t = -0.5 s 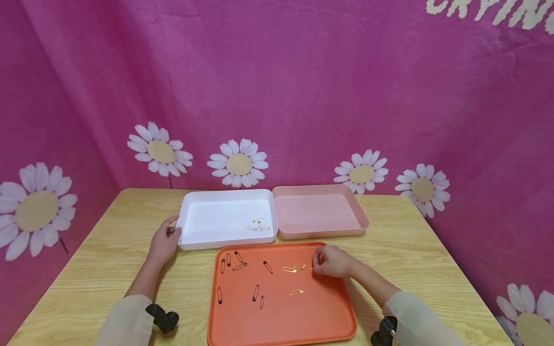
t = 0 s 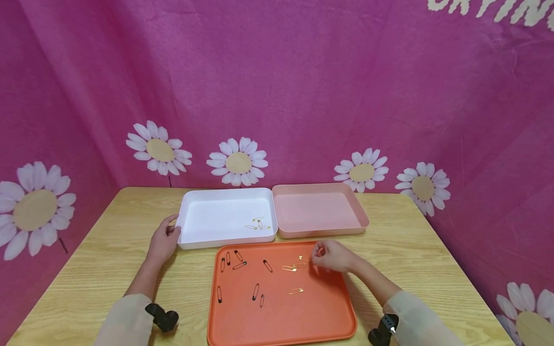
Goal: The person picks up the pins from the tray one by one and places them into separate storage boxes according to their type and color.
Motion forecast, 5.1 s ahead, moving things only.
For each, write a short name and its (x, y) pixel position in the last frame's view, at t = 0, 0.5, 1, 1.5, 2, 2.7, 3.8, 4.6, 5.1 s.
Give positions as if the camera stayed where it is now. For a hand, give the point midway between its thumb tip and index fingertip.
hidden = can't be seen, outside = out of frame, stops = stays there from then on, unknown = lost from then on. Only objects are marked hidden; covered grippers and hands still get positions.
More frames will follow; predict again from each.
gold safety pin: (306, 258) (299, 249) (292, 237) (283, 232) (274, 227) (264, 224) (255, 220) (254, 232) (254, 232)
right hand: (316, 256) (309, 249) (302, 238) (292, 233) (285, 229) (276, 225) (264, 221) (269, 225) (280, 231)

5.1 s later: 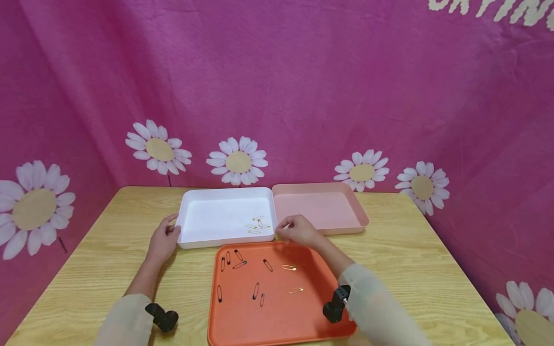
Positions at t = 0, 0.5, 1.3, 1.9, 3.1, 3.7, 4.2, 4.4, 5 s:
gold safety pin: (289, 265) (289, 265) (289, 265) (289, 265) (295, 264) (294, 254) (289, 248) (287, 247) (272, 235)
right hand: (280, 230) (288, 238) (304, 255) (308, 260) (308, 263) (304, 254) (299, 249) (297, 248) (282, 238)

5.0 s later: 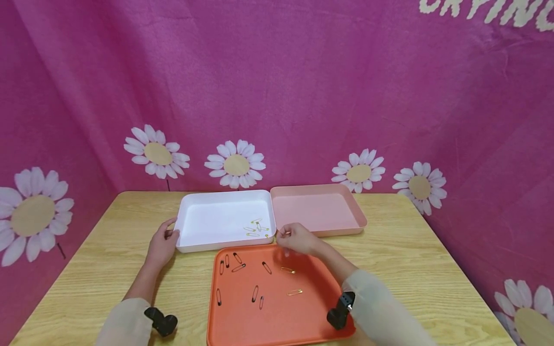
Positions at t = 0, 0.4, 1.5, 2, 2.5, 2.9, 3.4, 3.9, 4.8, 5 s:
gold safety pin: (271, 237) (265, 233) (256, 220) (247, 215) (248, 233) stops
right hand: (281, 239) (275, 234) (266, 223) (257, 219) (256, 217) (262, 219) (268, 227) (276, 241) (301, 279) (304, 282)

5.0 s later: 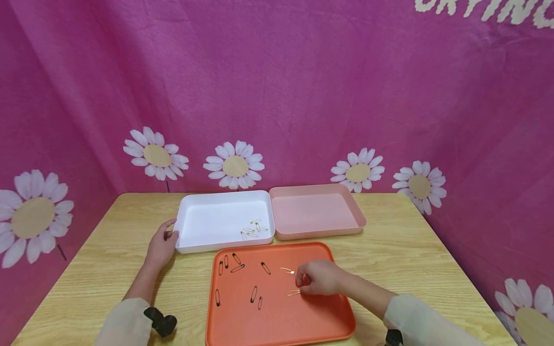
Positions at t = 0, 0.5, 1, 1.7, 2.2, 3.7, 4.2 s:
gold safety pin: (293, 293) (293, 293) (289, 290) (292, 274) (294, 259) (270, 234) (263, 227)
right hand: (303, 282) (302, 285) (300, 283) (303, 272) (304, 260) (282, 236) (275, 230)

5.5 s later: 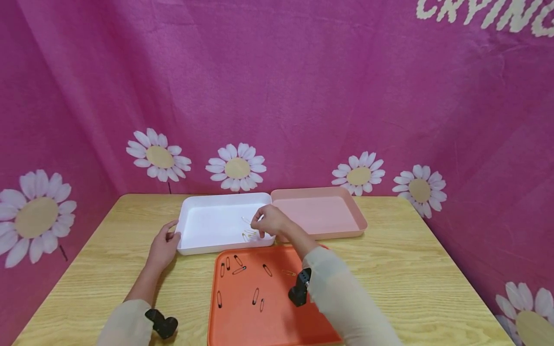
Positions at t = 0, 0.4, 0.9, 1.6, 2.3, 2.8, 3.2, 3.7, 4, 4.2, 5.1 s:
gold safety pin: (246, 221) (242, 221) (246, 238) stops
gold safety pin: (289, 272) (289, 272) (289, 272) (289, 272) (289, 272) (289, 272) (288, 272) (287, 273) (286, 273) (286, 273) (293, 261)
right hand: (258, 224) (254, 224) (255, 221) (269, 235) (283, 253) (297, 267) (298, 269) (297, 268) (296, 269) (297, 270) (303, 262)

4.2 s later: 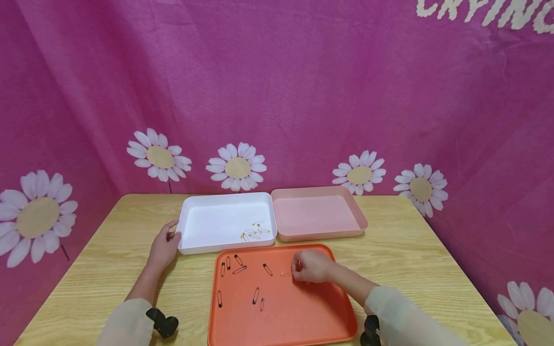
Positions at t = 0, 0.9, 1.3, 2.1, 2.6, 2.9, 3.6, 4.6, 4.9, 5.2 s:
gold safety pin: (287, 273) (293, 260) (291, 248) (276, 235) (270, 227) (264, 222) (251, 221) (252, 231) stops
right hand: (297, 270) (303, 261) (301, 250) (287, 237) (282, 228) (276, 223) (261, 221) (287, 215) (302, 214) (322, 210)

